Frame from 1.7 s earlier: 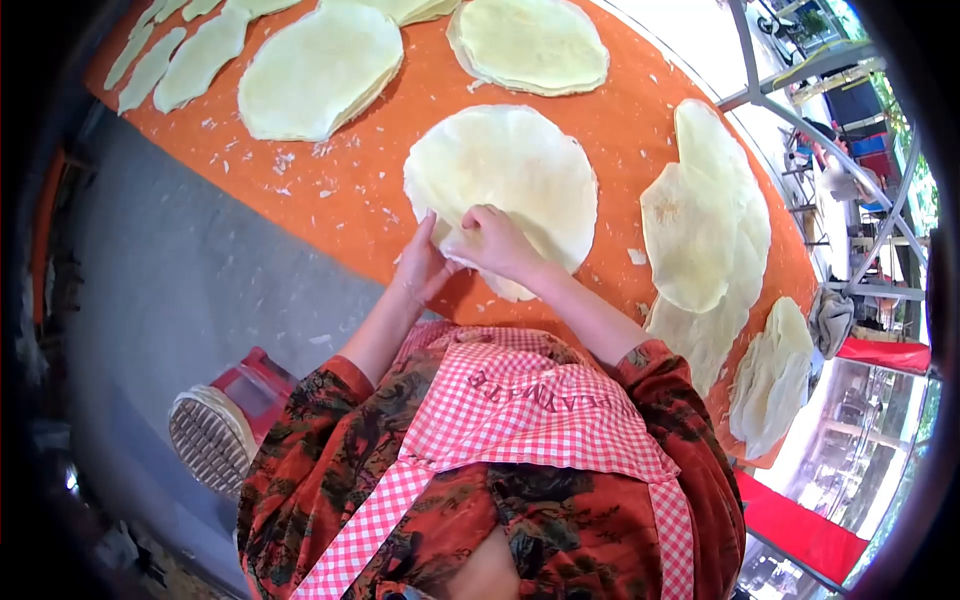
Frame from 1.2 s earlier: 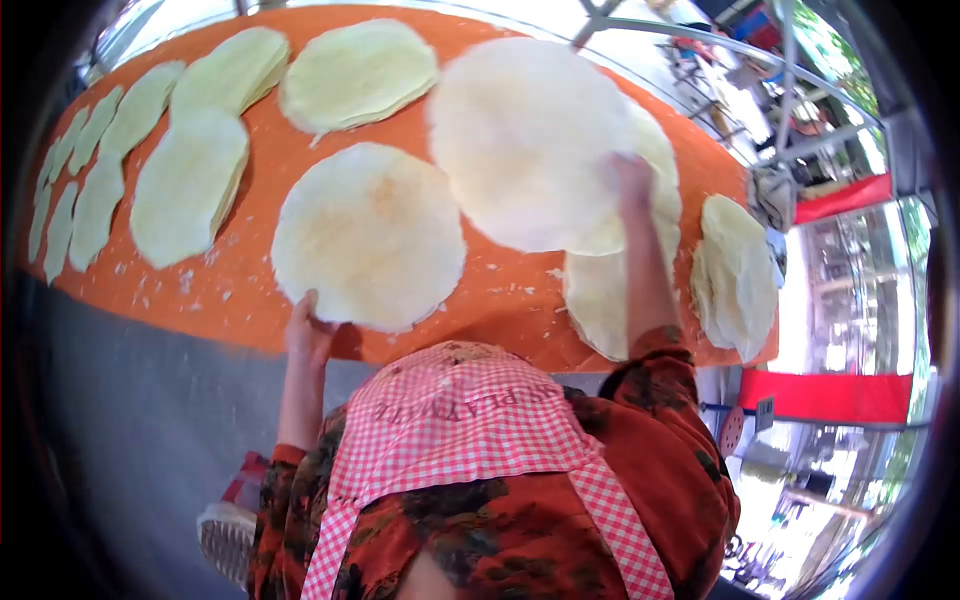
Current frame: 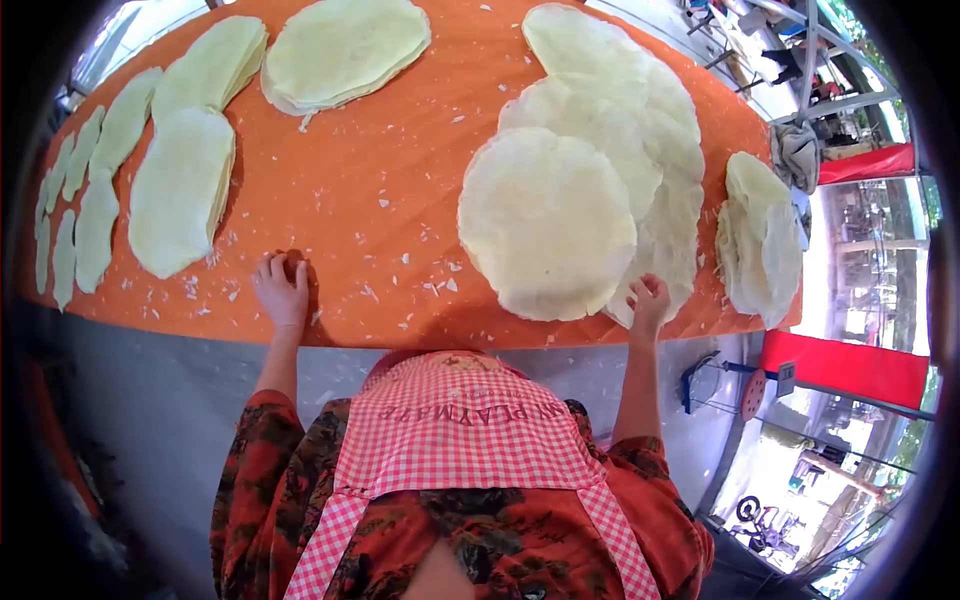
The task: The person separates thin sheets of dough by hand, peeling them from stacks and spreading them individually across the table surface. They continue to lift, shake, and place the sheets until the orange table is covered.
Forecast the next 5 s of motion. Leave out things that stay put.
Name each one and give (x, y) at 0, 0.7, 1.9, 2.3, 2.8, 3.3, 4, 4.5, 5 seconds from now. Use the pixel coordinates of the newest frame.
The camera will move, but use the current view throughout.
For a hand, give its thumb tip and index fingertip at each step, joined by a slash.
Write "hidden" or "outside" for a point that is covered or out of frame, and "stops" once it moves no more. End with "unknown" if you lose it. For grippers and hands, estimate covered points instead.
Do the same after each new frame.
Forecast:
thin round dough sheet: (345, 49) (336, 44) (220, 163) (217, 172) (202, 176) (182, 179) (216, 141) (452, 16) (427, 19)
thin round dough sheet: hidden hidden hidden hidden hidden hidden (281, 210) (275, 170) (275, 160)
left hand: (297, 263)/(282, 257) (287, 272)/(276, 261) (177, 216)/(208, 192) (181, 227)/(207, 204) (175, 231)/(199, 205) (191, 232)/(202, 216) (213, 227)/(216, 220) (201, 223)/(208, 213) (186, 202)/(207, 191)
right hand: (635, 280)/(640, 271) (367, 72)/(378, 73) (208, 211)/(230, 183) (208, 195)/(228, 185) (218, 164)/(229, 161) (201, 224)/(210, 213) (256, 124)/(264, 128) (511, 36)/(520, 38) (238, 212)/(242, 198)

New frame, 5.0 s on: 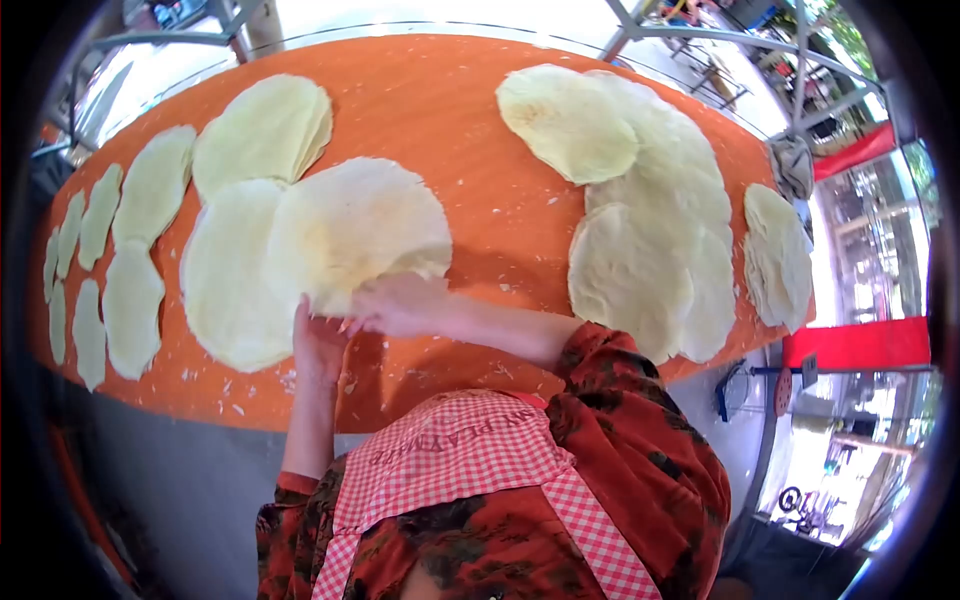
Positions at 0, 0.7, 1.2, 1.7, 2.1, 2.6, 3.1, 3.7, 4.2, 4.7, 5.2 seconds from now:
thin round dough sheet: (360, 240) (559, 130) (536, 64) (619, 112) (619, 112) (619, 112) (619, 112) (619, 112) hidden hidden hidden
thin round dough sheet: hidden (366, 241) (349, 251) (301, 267) (298, 269) (306, 263) (303, 257) (351, 210) (559, 115) (545, 122) (545, 122)
browned round dough sheet: hidden hidden hidden hidden hidden hidden hidden (360, 306) (363, 251) (347, 249) (341, 251)
left hand: (305, 298)/(325, 284) (337, 333)/(336, 327) (326, 333)/(330, 317) (325, 326)/(323, 309) (323, 317)/(322, 300) (324, 319)/(320, 297) (328, 318)/(318, 299) (334, 312)/(321, 304) (327, 326)/(318, 316) (292, 311)/(312, 296) (300, 311)/(307, 302)
right hand: (376, 309)/(375, 293) (615, 158)/(615, 163) (529, 68)/(528, 57) (356, 326)/(341, 298) (345, 311)/(342, 284) (355, 278)/(341, 265) (355, 315)/(343, 287) (361, 260)/(368, 262) (617, 108)/(636, 106) (346, 333)/(341, 288) (340, 317)/(332, 288)

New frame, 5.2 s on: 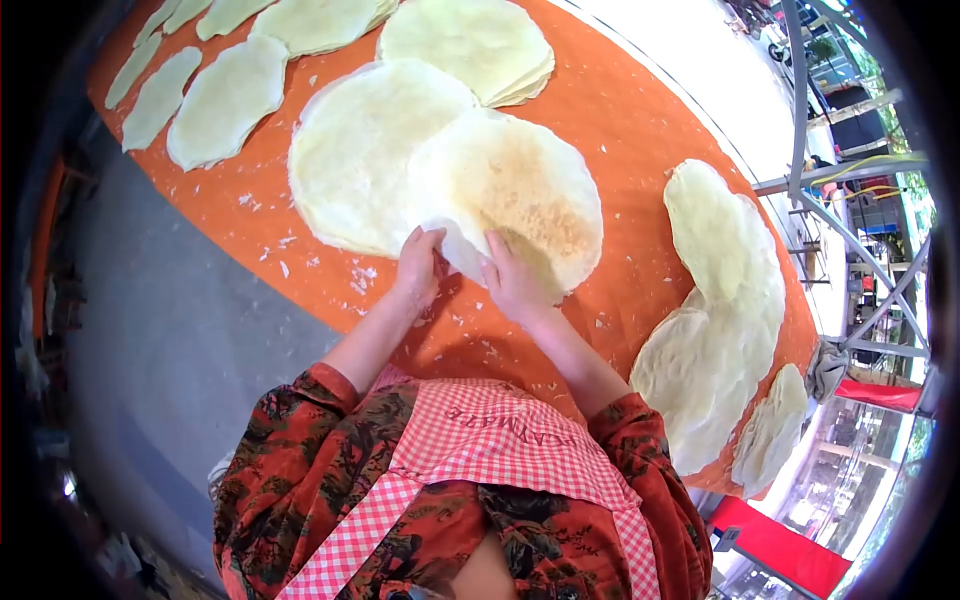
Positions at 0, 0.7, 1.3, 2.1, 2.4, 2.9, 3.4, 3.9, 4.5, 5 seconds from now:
browned round dough sheet: (507, 202) (594, 188) (662, 259) stops
thin round dough sheet: (365, 153) (365, 153) (365, 153) (388, 110) (370, 165) (390, 207) (392, 210) (382, 211) (387, 211) (392, 208)
left hand: (440, 228)/(448, 223) (468, 245)/(478, 242) (441, 297)/(439, 289) (294, 206)/(316, 204) (267, 173)/(319, 173) (316, 235)/(345, 227) (304, 234)/(338, 226) (307, 249)/(333, 222) (317, 260)/(339, 222) (321, 264)/(341, 221)
right hand: (483, 263)/(491, 232) (633, 220)/(629, 216) (555, 277)/(549, 272) (440, 53)/(447, 47) (299, 198)/(306, 190) (345, 275)/(365, 244) (369, 249)/(375, 248) (333, 284)/(352, 254) (333, 281)/(350, 251) (334, 280)/(356, 244)

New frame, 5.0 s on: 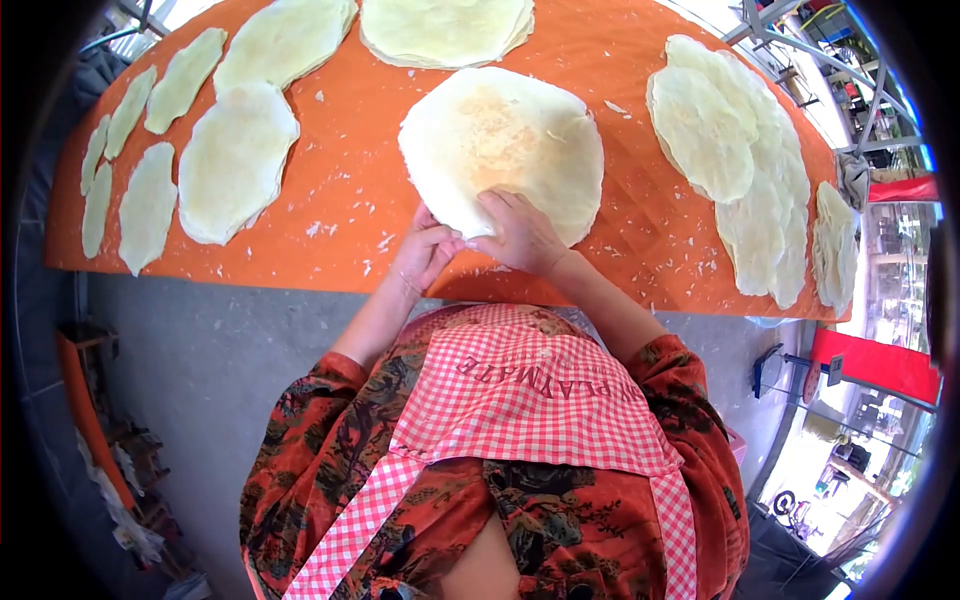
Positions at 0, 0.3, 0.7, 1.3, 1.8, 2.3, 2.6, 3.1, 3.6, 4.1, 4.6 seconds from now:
thin round dough sheet: (502, 154) (503, 154) (515, 150) (693, 213) stops
thin round dough sheet: hidden hidden (460, 225) (501, 167) (502, 162) (503, 159) (572, 99) (681, 40) (673, 31) stops
thin round dough sheet: hidden hidden hidden hidden hidden hidden (488, 166) (503, 149) (562, 95) (604, 78) (681, 32)
left hand: (455, 235)/(451, 189) (456, 225)/(452, 186) (460, 209)/(447, 188) (434, 199)/(448, 181) (445, 186)/(456, 176) (461, 208)/(460, 190) (423, 211)/(417, 190) (419, 213)/(422, 199) (444, 147)/(449, 133) (476, 103)/(473, 91) (421, 164)/(411, 144)
right hand: (479, 241)/(485, 199) (480, 235)/(485, 199) (511, 189)/(510, 189) (713, 266)/(724, 265) (502, 196)/(503, 197) (481, 213)/(481, 198) (644, 81)/(644, 81) (693, 81)/(690, 80) (488, 143)/(486, 136) (563, 53)/(549, 38) (675, 95)/(685, 90)

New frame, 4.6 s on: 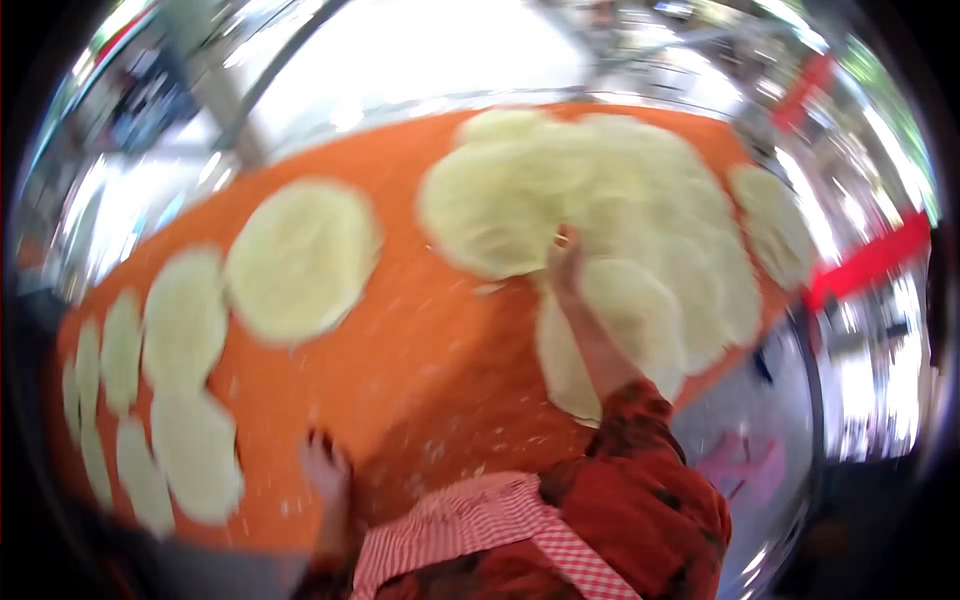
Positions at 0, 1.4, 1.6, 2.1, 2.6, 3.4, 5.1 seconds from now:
thin round dough sheet: (499, 207) (381, 291) (381, 291) (381, 291) hidden hidden hidden
thin round dough sheet: (303, 259) (277, 428) (269, 436) (256, 440) (397, 300) (342, 408) hidden
thin round dough sheet: hidden hidden hidden hidden (307, 413) (288, 412) (288, 282)
left hand: (335, 445)/(319, 431) (235, 481)/(259, 459) (230, 480)/(253, 457) (270, 487)/(275, 467) (274, 483)/(277, 468) (248, 483)/(253, 459) (231, 481)/(231, 470)
right hand: (538, 245)/(547, 230) (290, 496)/(279, 470) (276, 498)/(272, 462) (271, 491)/(273, 473) (475, 288)/(486, 290) (275, 474)/(280, 456) (294, 297)/(302, 292)

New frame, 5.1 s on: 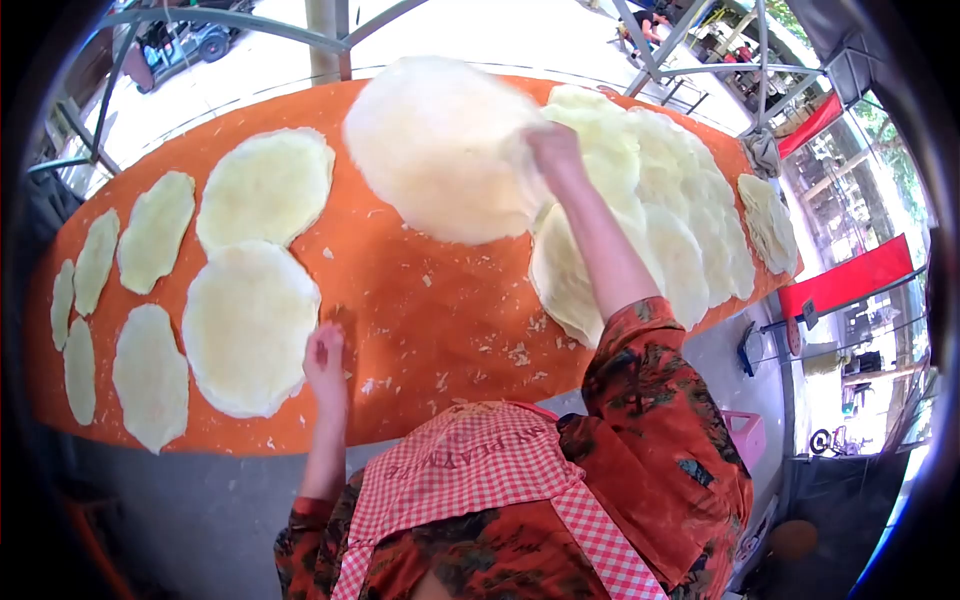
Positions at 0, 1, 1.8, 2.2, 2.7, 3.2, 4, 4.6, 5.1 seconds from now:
thin round dough sheet: (447, 150) (504, 167) (504, 167) (504, 167) (504, 167) (504, 167) hidden hidden hidden
thin round dough sheet: (266, 189) (258, 189) (244, 322) (246, 327) (246, 328) (248, 325) (443, 148) (416, 190) (416, 190)
stack of round dough sheets: hidden hidden hidden hidden hidden hidden (287, 311) (248, 314) (248, 318)
left hand: (334, 337)/(333, 326) (366, 360)/(357, 344) (199, 371)/(228, 344) (235, 383)/(235, 357) (209, 371)/(218, 357) (223, 357)/(230, 347) (243, 366)/(239, 358) (229, 366)/(243, 350) (234, 363)/(235, 353)
right hand: (525, 134)/(523, 136) (300, 177)/(303, 174) (250, 388)/(252, 360) (251, 351)/(258, 350) (254, 353)/(260, 346) (237, 378)/(240, 366) (484, 110)/(484, 107) (242, 344)/(247, 345) (245, 349)/(251, 349)

